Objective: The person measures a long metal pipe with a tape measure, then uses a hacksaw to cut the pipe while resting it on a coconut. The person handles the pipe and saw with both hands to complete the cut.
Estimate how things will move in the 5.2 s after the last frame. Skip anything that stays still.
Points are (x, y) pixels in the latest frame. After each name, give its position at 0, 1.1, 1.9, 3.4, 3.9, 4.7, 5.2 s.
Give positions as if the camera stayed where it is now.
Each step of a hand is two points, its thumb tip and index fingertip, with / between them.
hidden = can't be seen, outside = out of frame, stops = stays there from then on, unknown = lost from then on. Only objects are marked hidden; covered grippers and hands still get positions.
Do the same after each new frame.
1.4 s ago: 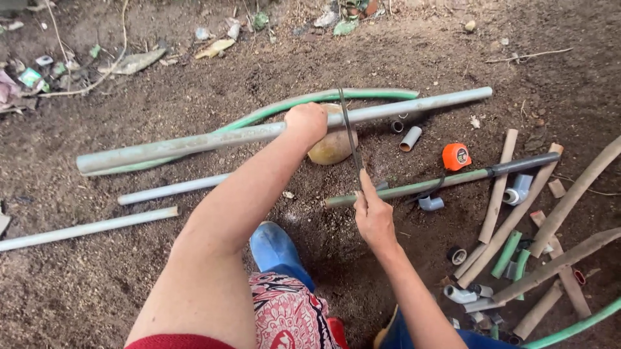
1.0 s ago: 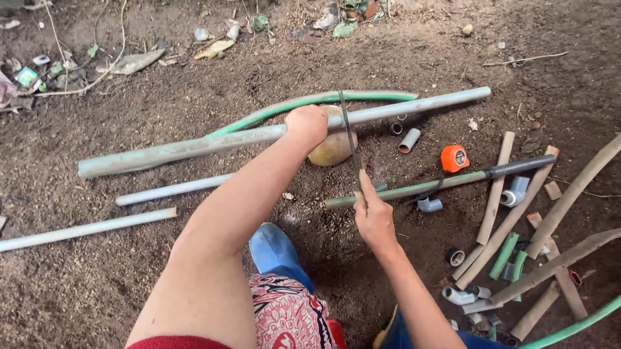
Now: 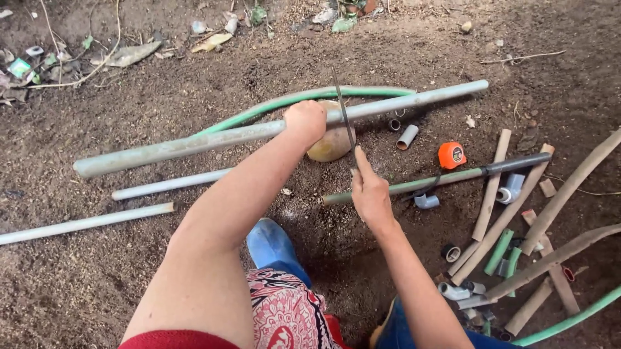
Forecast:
hacksaw: (347, 124) (351, 136) (354, 139) (359, 145) (357, 142) (357, 137) (354, 136)
right hand: (358, 177)/(360, 149) (362, 186)/(364, 159) (362, 189)/(364, 164) (362, 193)/(366, 171) (360, 191)/(364, 167) (363, 185)/(366, 161) (363, 184)/(365, 160)

